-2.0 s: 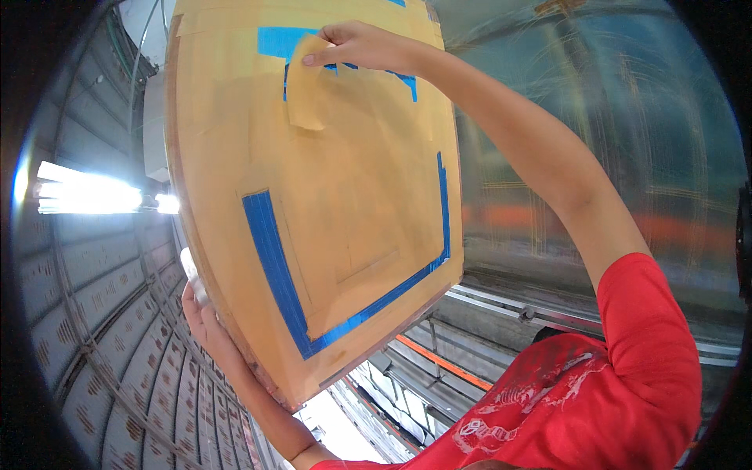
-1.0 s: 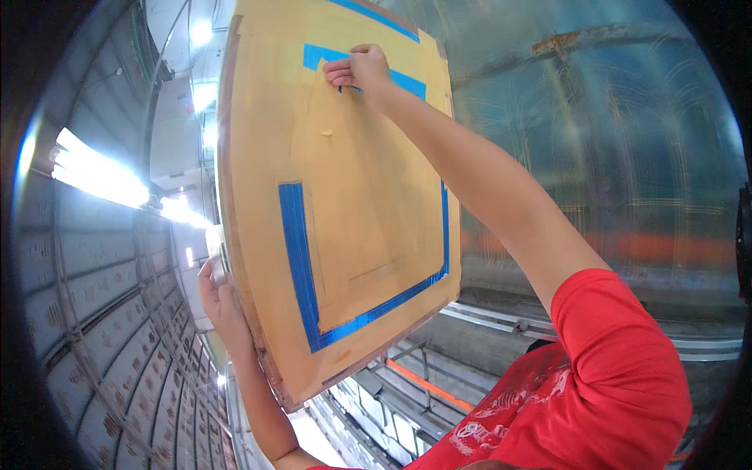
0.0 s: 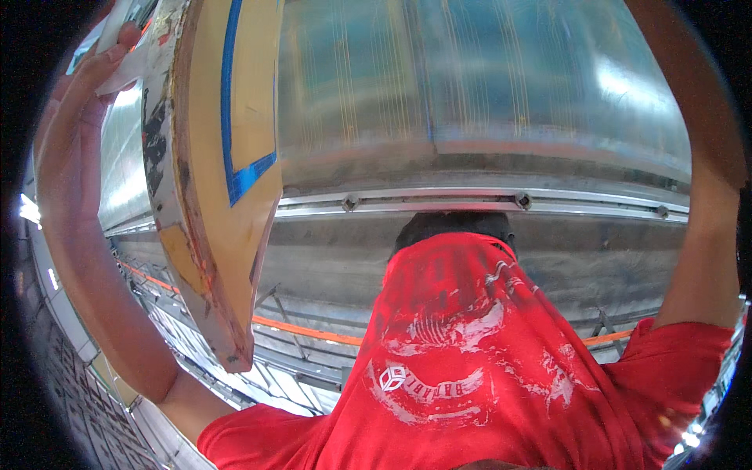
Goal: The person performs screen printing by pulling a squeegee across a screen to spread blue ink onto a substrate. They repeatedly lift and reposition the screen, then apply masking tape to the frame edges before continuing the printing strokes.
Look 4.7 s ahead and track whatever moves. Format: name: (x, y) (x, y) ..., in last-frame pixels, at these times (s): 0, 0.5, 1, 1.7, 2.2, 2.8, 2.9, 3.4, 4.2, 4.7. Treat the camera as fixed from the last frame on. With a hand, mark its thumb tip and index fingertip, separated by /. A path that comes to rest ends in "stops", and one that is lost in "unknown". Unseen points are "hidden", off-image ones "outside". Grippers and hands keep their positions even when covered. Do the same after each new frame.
wooden screen printing frame: (223, 106) (227, 108) (292, 89) (382, 77) (407, 71) (393, 64) (391, 62) (408, 82) (405, 73) (401, 64)
wooden squeegee: hidden hidden hidden hidden (215, 224) (215, 224) (215, 224) (225, 219) (361, 79) (438, 127)
left hand: (119, 67)/(117, 34) (134, 62)/(133, 17) unknown

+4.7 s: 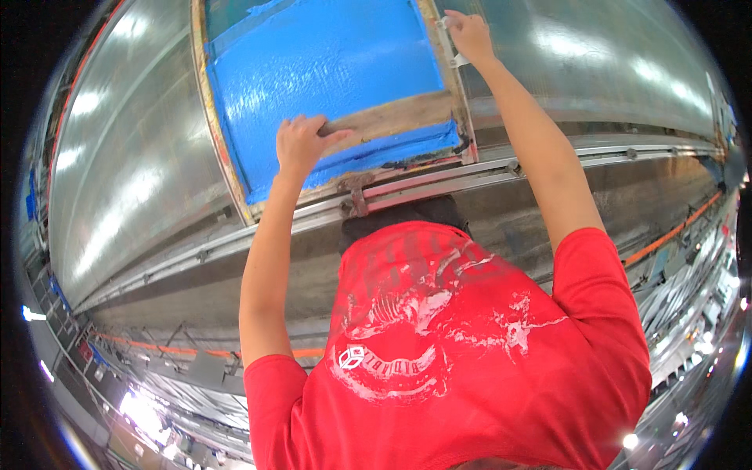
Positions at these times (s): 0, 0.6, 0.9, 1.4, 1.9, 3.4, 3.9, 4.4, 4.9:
wooden squeegee: (376, 127) (374, 130) (340, 33) (345, 9) (392, 160) (290, 186) (301, 193) (299, 205) (306, 200)
left hand: (349, 134)/(318, 136) (349, 144)/(323, 138) (307, 63)/(296, 54) (301, 34)/(306, 24) (344, 188)/(351, 169) (276, 216)/(281, 197) (278, 216)/(283, 192) (289, 208)/(295, 190) (289, 215)/(294, 192)
right hand: (444, 22)/(444, 16) (411, 127)/(424, 107) (392, 28)/(392, 13) (400, 8)/outside (448, 170)/(437, 146) (371, 194)/(357, 171) (461, 29)/(466, 23) (475, 24)/(477, 24) (475, 29)/(478, 27)

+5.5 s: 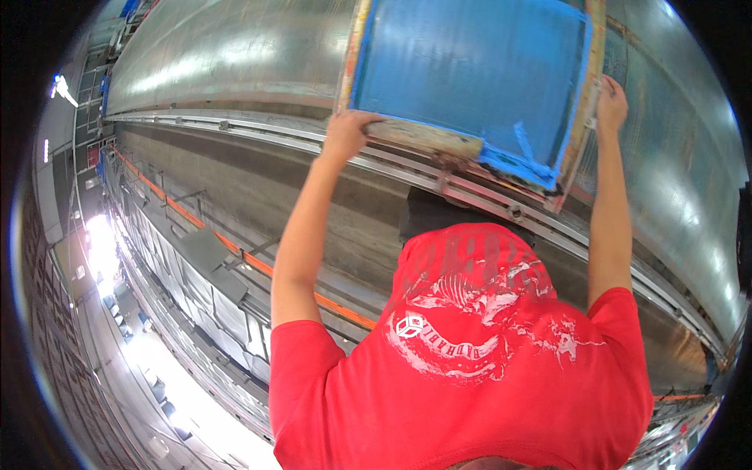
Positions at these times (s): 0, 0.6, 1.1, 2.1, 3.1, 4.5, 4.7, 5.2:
wooden screen printing frame: (472, 65) (425, 53) (427, 51) (427, 51) (427, 51) (427, 51) (427, 51) (431, 44)
wooden squeegee: (414, 136) (363, 117) (377, 98) outside (372, 99) (429, 150) (432, 148) (435, 147)
left hand: (365, 131)/(381, 120) (330, 112)/(327, 105) (361, 99)/(343, 85) outside (350, 101)/(332, 91) (380, 162)/(397, 140) (382, 149)/(400, 131) (391, 144)/(406, 129)
right hand: (604, 80)/(604, 77) (556, 61)/(558, 61) (511, 62)/(525, 53) outside (403, 110)/(421, 102) (470, 184)/(476, 160) (552, 77)/(558, 77) (554, 64)/(554, 65)

